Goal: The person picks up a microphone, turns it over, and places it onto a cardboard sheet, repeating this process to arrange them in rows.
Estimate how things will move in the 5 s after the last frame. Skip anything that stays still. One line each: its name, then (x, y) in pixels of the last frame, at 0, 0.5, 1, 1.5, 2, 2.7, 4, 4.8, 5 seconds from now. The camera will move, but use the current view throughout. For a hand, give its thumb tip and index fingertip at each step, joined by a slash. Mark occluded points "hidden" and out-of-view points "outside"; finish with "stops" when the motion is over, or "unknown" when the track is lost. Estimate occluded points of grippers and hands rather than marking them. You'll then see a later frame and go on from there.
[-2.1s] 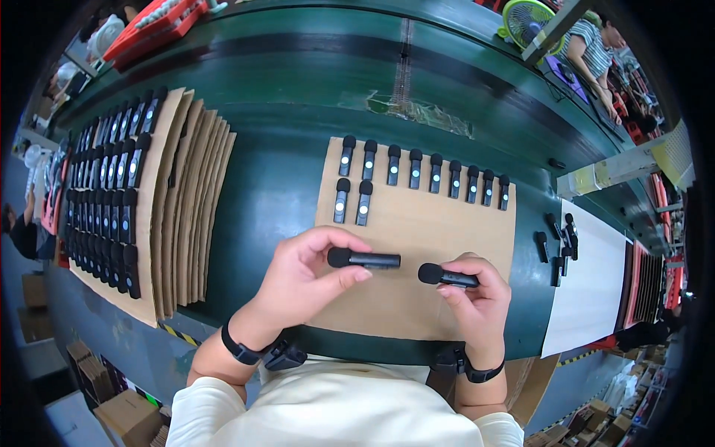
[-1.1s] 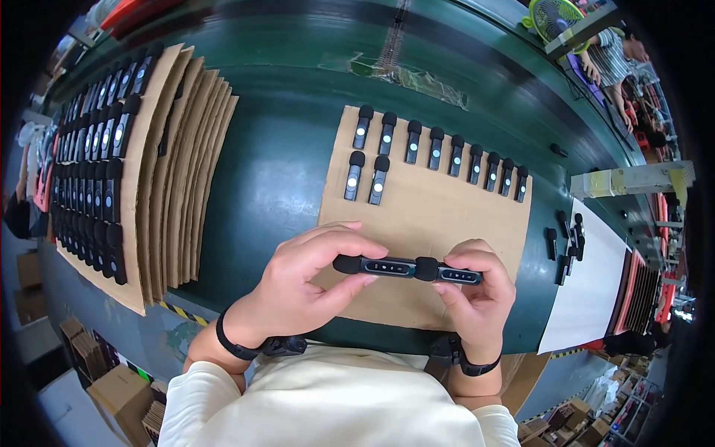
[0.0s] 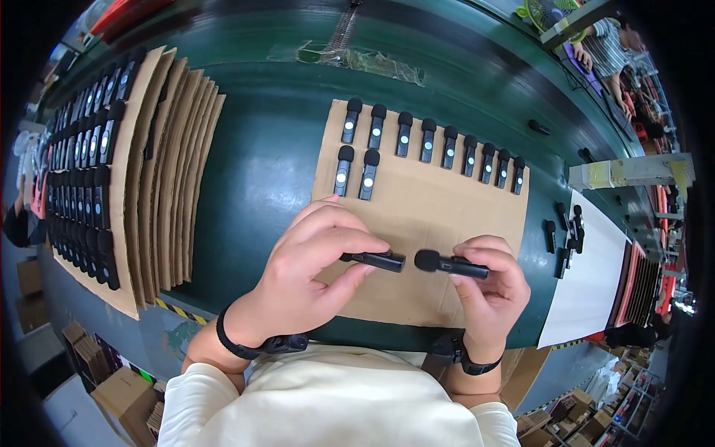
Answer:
black clip-on microphone: (374, 259) (394, 264) (362, 242) (373, 208) (400, 183) (397, 169) (396, 179) stops
black clip-on microphone: (450, 265) (416, 268) (585, 262) (619, 186) (418, 193) (419, 179) (420, 185) stops
black clip-on microphone: (538, 127) (538, 127) (538, 127) (538, 127) (538, 127) (538, 127) (428, 220) (437, 249) (433, 248)
left hand: (360, 267)/(376, 248) (374, 266)/(391, 251) (355, 251)/(362, 220) (363, 218)/(376, 178) (392, 226)/(402, 212) (386, 216)/(398, 200) (389, 240)/(399, 211) (401, 256)/(413, 239) (401, 259)/(408, 234)
right hand: (445, 274)/(463, 247) (411, 275)/(419, 246) (584, 275)/(607, 245) (627, 190)/(634, 147) (429, 226)/(428, 216) (421, 216)/(415, 196) (442, 238)/(446, 203) (457, 237)/(450, 229) (451, 249)/(451, 229)

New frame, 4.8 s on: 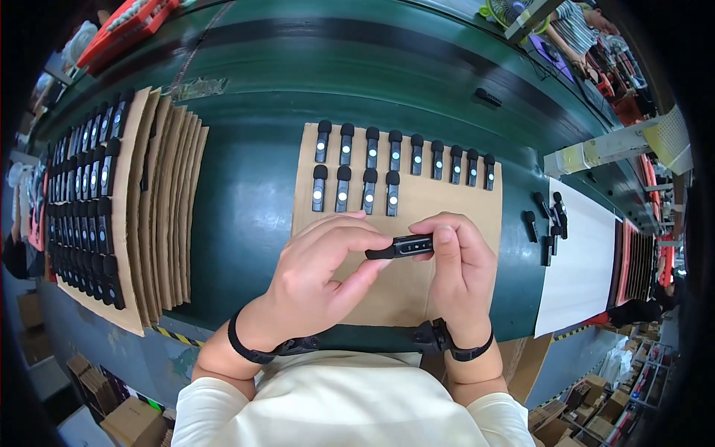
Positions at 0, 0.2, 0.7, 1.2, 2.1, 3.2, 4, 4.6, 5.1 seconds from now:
black clip-on microphone: (400, 247) (396, 247) (391, 254) (399, 233) (412, 197) stops
black clip-on microphone: (488, 97) (488, 97) (488, 97) (488, 97) (488, 97) (400, 110) (429, 248) (421, 247) (414, 250)
left hand: (373, 259)/(380, 241) (373, 262)/(375, 237) (378, 267)/(384, 241) (373, 260)/(372, 242) (368, 281)/(362, 266) (374, 275)/(363, 264) (392, 266)/(404, 243) stops
right hand: (423, 236)/(416, 230) (419, 247)/(417, 229) (401, 271)/(417, 239) (412, 245)/(413, 224) (427, 209)/(427, 195) (429, 134)/(421, 117) (412, 267)/(424, 240) (414, 267)/(422, 241) (413, 267)/(418, 243)

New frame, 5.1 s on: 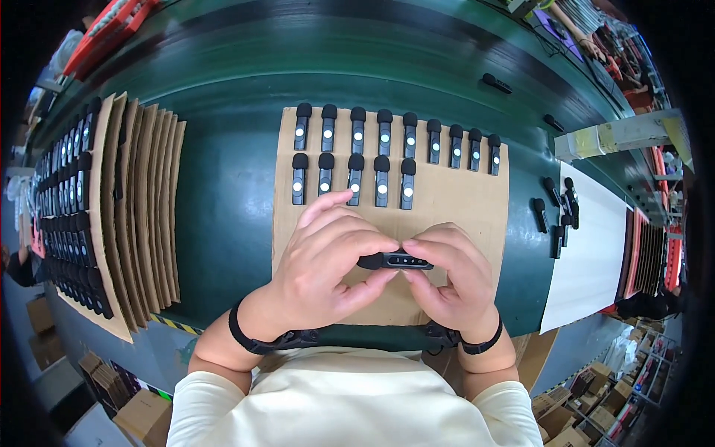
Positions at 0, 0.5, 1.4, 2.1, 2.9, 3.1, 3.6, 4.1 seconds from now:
black clip-on microphone: (395, 260) (394, 259) (436, 196) (433, 187) stops
black clip-on microphone: (554, 123) (554, 123) (554, 123) (554, 123) (479, 98) (384, 220) (368, 253) (380, 257)
left hand: (382, 268)/(391, 246) (382, 267)/(388, 246) (378, 287)/(377, 265) (373, 287)/(376, 266) (386, 275)/(391, 251) (385, 257)/(389, 217) (375, 265)/(385, 239) (377, 263)/(383, 244)
right hand: (405, 267)/(409, 242) (403, 270)/(409, 245) (448, 221)/(446, 205) (460, 203)/(458, 183) (497, 117)/(497, 103) (434, 244)/(432, 214) (403, 265)/(408, 235) (404, 268)/(410, 245)

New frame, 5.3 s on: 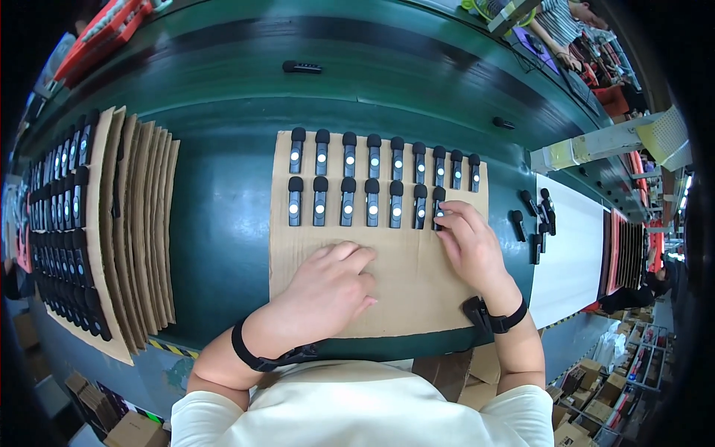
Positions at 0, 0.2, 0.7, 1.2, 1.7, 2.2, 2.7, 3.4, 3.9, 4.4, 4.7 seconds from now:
black clip-on microphone: (302, 68) (302, 68) (302, 68) (258, 67) (287, 101) (354, 254) (359, 265) (355, 266) (371, 269) (380, 274) (382, 275)
black clip-on microphone: (504, 123) (504, 123) (494, 120) (498, 141) (451, 259) (439, 260) (429, 264) (425, 266) (407, 264) (401, 276) (419, 260)
left hand: (367, 305)/(367, 288) (365, 304)/(368, 286) (272, 86)/(267, 85) (251, 80)/(248, 69) (289, 123)/(282, 106) (346, 268)/(344, 240) (351, 281)/(354, 256) (355, 279)/(360, 257) (357, 281)/(370, 261) (365, 284)/(377, 267) (371, 286)/(382, 268)
right hand: (445, 235)/(445, 223) (470, 223)/(470, 206) (498, 126)/(500, 109) (497, 156)/(498, 144) (431, 270)/(441, 243) (418, 267)/(431, 245) (411, 276)/(421, 256) (411, 279)/(418, 257) (409, 277)/(407, 260) (395, 286)/(397, 267) (417, 272)/(424, 250)

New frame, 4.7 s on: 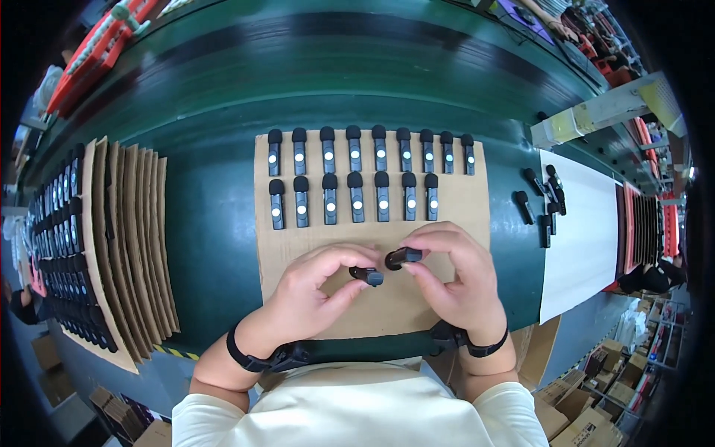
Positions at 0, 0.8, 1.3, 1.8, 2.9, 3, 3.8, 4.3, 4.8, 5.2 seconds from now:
black clip-on microphone: (366, 275) (371, 284) (428, 244) (480, 205) (477, 197) stops
black clip-on microphone: (403, 257) (454, 200) stops
black clip-on microphone: (543, 116) (543, 116) (543, 116) (543, 116) (543, 116) (500, 92) (363, 281) (359, 290) (347, 282) (347, 283)
left hand: (362, 286)/(371, 266) (369, 294)/(376, 278) (369, 301)/(379, 283) (355, 306)/(366, 276) (354, 306)/(366, 278) (355, 306)/(365, 279) (346, 296)/(340, 253) (354, 301)/(347, 276) (353, 294)/(352, 268) (351, 294)/(354, 270)
right hand: (410, 269)/(412, 245) (465, 224)/(465, 217) (395, 302)/(391, 276) (482, 230)/(486, 211) (505, 124)/(507, 107) (505, 109)/(507, 94) (362, 296)/(358, 261) (364, 299)/(370, 273) (372, 293)/(378, 262) (370, 293)/(378, 265)

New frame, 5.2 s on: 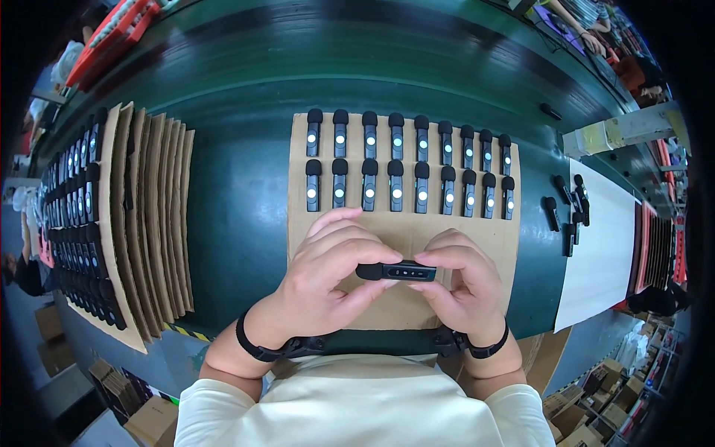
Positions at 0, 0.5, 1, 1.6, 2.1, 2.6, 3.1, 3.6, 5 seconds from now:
black clip-on microphone: (395, 272) (400, 280) (406, 280) (342, 261) (312, 250) (313, 237) (323, 237) stops
black clip-on microphone: (551, 112) (551, 112) (551, 112) (551, 112) (551, 112) (551, 112) (551, 112) (551, 112) (366, 204)
black clip-on microphone: hidden hidden (578, 127) (578, 127) (578, 127) (578, 127) (578, 127) (578, 127) (487, 224)
left hand: (386, 284)/(394, 259) (388, 287)/(397, 267) (385, 284)/(396, 269) (331, 279)/(342, 260) (309, 281)/(313, 259) (304, 268)/(310, 241) (347, 239)/(356, 196) (479, 48)/(474, 48) (366, 231)/(366, 193)
right hand: (405, 285)/(418, 257) (407, 293)/(416, 270) (408, 295)/(407, 270) (399, 263)/(392, 252) (380, 285)/(373, 271) unknown

